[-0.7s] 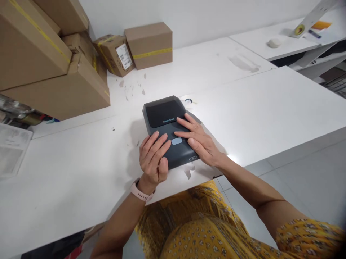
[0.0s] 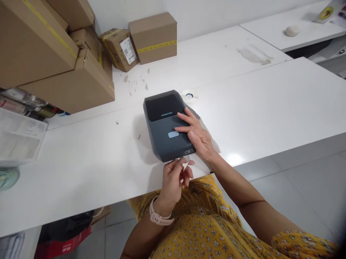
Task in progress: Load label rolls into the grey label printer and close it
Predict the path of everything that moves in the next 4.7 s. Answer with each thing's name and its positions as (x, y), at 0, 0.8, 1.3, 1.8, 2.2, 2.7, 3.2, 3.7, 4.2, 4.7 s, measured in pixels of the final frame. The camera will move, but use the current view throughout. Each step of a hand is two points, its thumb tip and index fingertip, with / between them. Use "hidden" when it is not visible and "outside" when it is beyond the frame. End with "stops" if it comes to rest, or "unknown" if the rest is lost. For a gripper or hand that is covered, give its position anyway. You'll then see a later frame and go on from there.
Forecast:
grey label printer: (170, 126) (167, 126) (165, 123) (159, 108) (162, 106) (163, 106) (162, 107) (163, 106) (163, 105) (159, 98)
narrow white paper roll: (156, 131) (156, 131) (156, 131) (156, 131) (156, 131) (168, 126) (225, 98) (207, 115) stops
wide white label roll: (189, 98) (189, 98) (189, 98) (189, 98) (189, 98) (189, 98) (189, 98) (189, 98) (190, 92) (166, 115)
left hand: (186, 155)/(191, 166) (128, 123)/(138, 125) (146, 133)/(145, 123) (153, 141)/(160, 128) (155, 140)/(162, 128) (148, 135)/(157, 131) stops
right hand: (190, 132)/(174, 130) (173, 146)/(171, 141) (190, 136)/(195, 87) (153, 15)/outside (160, 69)/(157, 69) (170, 125)/(161, 127) (229, 103)/(220, 92) (213, 107)/(206, 94) (189, 103)/(185, 90) (169, 127)/(160, 114)

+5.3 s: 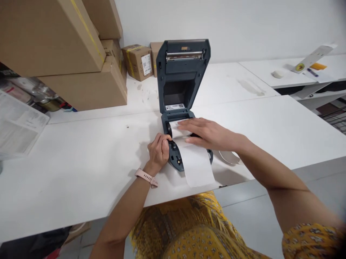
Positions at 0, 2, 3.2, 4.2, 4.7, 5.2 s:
grey label printer: (181, 112) (184, 111) (188, 133) (188, 136) stops
left hand: (164, 140)/(172, 141) (196, 184)/(200, 170) (181, 157)/(165, 139) (169, 159)/(173, 169) (161, 135)/(161, 132) (171, 156)/(164, 137)
right hand: (185, 142)/(175, 129) (216, 6)/(188, 45) (210, 148)/(208, 127) (205, 154)/(197, 144) (194, 152)/(192, 151) (199, 159)/(203, 140)

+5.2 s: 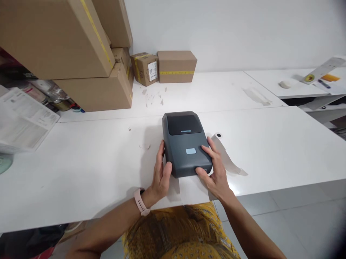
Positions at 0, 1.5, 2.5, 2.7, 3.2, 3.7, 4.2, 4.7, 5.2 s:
grey label printer: (186, 144) (182, 121) (182, 118) (182, 122) (182, 120) (182, 120) (182, 118) stops
narrow white paper roll: (217, 138) (217, 138) (217, 138) (217, 138) (217, 138) (218, 137) (183, 133) (179, 140) (178, 139)
wide white label roll: (181, 135) (181, 135) (181, 133) (207, 119) (207, 120) (205, 125) stops
left hand: (168, 161)/(163, 142) (169, 154)/(172, 145) (166, 146)/(170, 148) stops
right hand: (196, 167)/(200, 148) (201, 15)/(185, 46) (183, 145)/(169, 126) (214, 132)/(192, 102) (205, 127)/(203, 110) (221, 140)/(214, 133) (184, 139)/(178, 133) (179, 143)/(174, 138) (190, 163)/(181, 156)

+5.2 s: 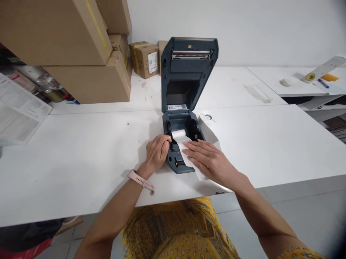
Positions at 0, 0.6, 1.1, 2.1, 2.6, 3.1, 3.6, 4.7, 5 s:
grey label printer: (184, 112) (185, 111) (185, 111) (185, 111) (185, 112) (183, 113) (186, 137) stops
left hand: (166, 141)/(171, 143) (166, 141)/(172, 142) (167, 141)/(174, 139) (167, 142)/(175, 138) (167, 142)/(175, 137) (156, 139)/(158, 132) (145, 140)/(145, 132) (195, 172)/(190, 192) (202, 184)/(193, 204)
right hand: (191, 159)/(182, 152) (187, 169)/(178, 161) (189, 173)/(180, 163) (195, 174)/(185, 169) (195, 173)/(187, 169) (230, 6)/(212, 8) (219, 162)/(200, 153) (212, 166)/(198, 157) (211, 165)/(198, 158)

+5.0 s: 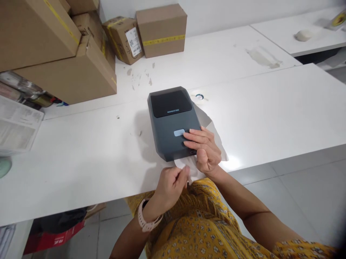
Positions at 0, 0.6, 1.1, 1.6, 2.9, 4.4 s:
grey label printer: (174, 124) (169, 123) (175, 125) (166, 120) (168, 102) (168, 102)
narrow white paper roll: (172, 126) (172, 126) (172, 126) (172, 126) (172, 126) (238, 98)
left hand: (191, 170)/(185, 189) (133, 121)/(142, 132) (153, 129)/(153, 143) (158, 134)/(151, 140) (155, 137)/(160, 120) (155, 134)/(157, 126)
right hand: (199, 149)/(183, 144) (178, 149)/(175, 134) (194, 142)/(193, 122) (188, 107)/(181, 51) (179, 79)/(170, 89) (243, 104)/(234, 92)

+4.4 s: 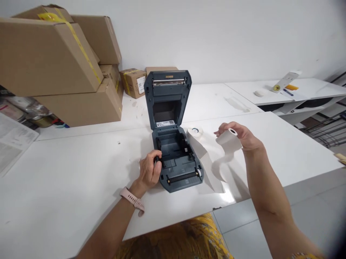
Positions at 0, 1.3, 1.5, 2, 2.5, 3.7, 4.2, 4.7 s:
grey label printer: (171, 133) (173, 133) (171, 129) (172, 130) (172, 130) (173, 135) (176, 143) (174, 152)
narrow white paper roll: (228, 136) (210, 145) stops
wide white label roll: (194, 135) (174, 145) (171, 146) (171, 147) (171, 145) (171, 145) (171, 145) hidden
left hand: (158, 162)/(161, 154) (158, 162)/(160, 157) (158, 162)/(160, 156) (158, 162)/(161, 157) (158, 162)/(161, 157) (136, 104)/(137, 97) (143, 125)/(162, 112) (172, 178)/(173, 163)

